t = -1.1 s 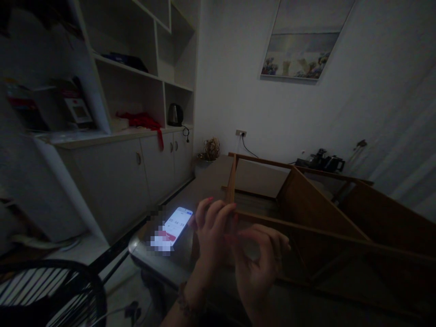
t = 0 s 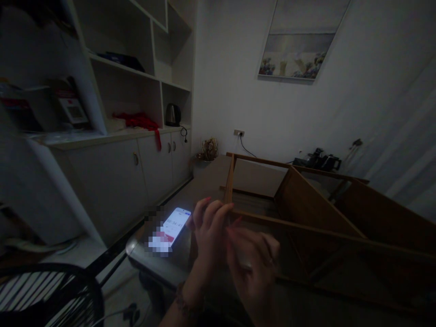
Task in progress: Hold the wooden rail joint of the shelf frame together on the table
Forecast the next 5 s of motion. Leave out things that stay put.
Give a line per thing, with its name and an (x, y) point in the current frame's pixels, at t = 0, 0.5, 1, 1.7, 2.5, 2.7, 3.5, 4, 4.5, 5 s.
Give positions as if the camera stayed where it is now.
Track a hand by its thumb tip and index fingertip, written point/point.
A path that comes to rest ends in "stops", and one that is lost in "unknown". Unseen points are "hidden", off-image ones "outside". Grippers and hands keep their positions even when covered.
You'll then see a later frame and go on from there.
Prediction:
right hand: (234, 242)/(229, 235) (226, 236)/(217, 237) (223, 236)/(216, 242) (224, 238)/(224, 233) (216, 231)/(220, 233) (219, 234)/(227, 220) (226, 246)/(224, 238) (224, 233)/(219, 238) (221, 235)/(220, 238) (222, 241)/(229, 228)

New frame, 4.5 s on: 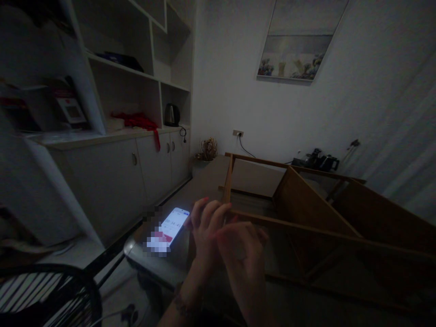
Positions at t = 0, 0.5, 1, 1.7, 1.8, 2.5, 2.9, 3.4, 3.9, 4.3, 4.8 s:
right hand: (218, 235)/(217, 238) (219, 240)/(226, 228) (232, 243)/(221, 236) (211, 237)/(212, 239) (210, 238)/(212, 236) (224, 245)/(214, 233) (231, 244)/(215, 230) (227, 250)/(209, 235) (217, 244)/(217, 240) (221, 239)/(209, 238) (223, 241)/(215, 225)

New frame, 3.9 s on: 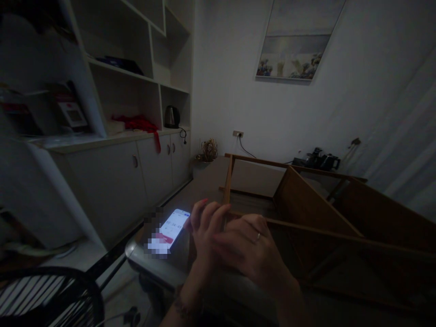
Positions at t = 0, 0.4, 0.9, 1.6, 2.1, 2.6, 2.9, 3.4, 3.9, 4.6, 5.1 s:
small metal hex key: hidden hidden hidden hidden hidden (229, 243) (224, 232) (223, 227) (224, 224) hidden hidden
right hand: (217, 245)/(217, 241) (221, 241)/(209, 240) (223, 243)/(215, 226) (224, 246)/(216, 235) (218, 239)/(215, 237) (239, 255)/(228, 247) (227, 245)/(220, 239) (223, 240)/(217, 235) (223, 242)/(217, 231) (220, 243)/(215, 241) (224, 241)/(224, 241)

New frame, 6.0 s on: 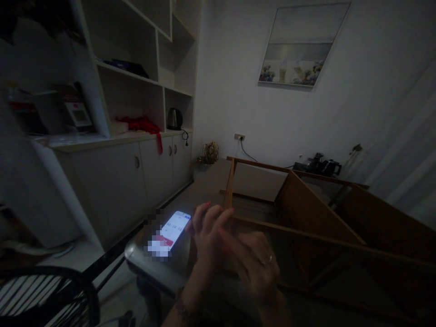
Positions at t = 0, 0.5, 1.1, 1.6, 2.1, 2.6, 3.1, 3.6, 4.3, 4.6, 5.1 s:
right hand: (230, 247)/(222, 232) (228, 249)/(216, 241) (218, 245)/(225, 247) (216, 241)/(214, 236) (229, 244)/(220, 245) (223, 252)/(212, 246) (213, 244)/(214, 243) (230, 243)/(216, 234) (224, 251)/(211, 239) (213, 244)/(215, 246) (231, 243)/(218, 229)

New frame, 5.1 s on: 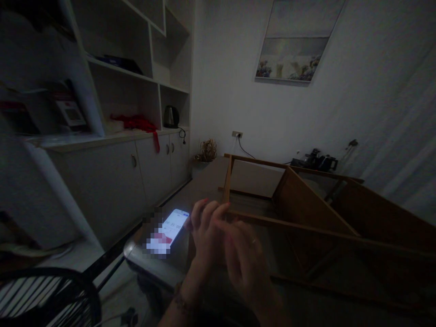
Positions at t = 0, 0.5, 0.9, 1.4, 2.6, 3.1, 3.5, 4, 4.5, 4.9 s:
right hand: (229, 238)/(215, 224) (227, 243)/(211, 228) (225, 248)/(210, 236) (215, 236)/(213, 234) (217, 241)/(217, 242) (220, 241)/(218, 245) (215, 239)/(215, 240) (217, 242)/(214, 237) (214, 237)/(214, 235) (218, 238)/(217, 229)

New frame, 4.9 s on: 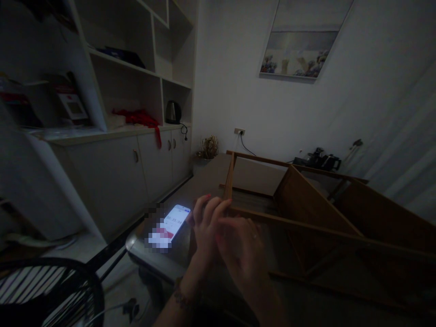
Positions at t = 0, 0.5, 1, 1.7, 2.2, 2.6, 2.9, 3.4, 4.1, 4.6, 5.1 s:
small metal hex key: hidden (224, 221) (224, 224) (224, 227) (251, 286) outside hidden hidden hidden hidden hidden
left hand: (229, 215)/(227, 201) (231, 212)/(228, 201) (234, 213)/(228, 201) (230, 213)/(226, 197) (222, 268)/(227, 247) (270, 312)/outside outside outside/(266, 324) (244, 305)/(233, 313) (209, 255)/(209, 256) (208, 255)/(210, 260)
right hand: (220, 234)/(219, 225) (222, 236)/(224, 220) (218, 236)/(208, 222) (226, 241)/(216, 241) unknown

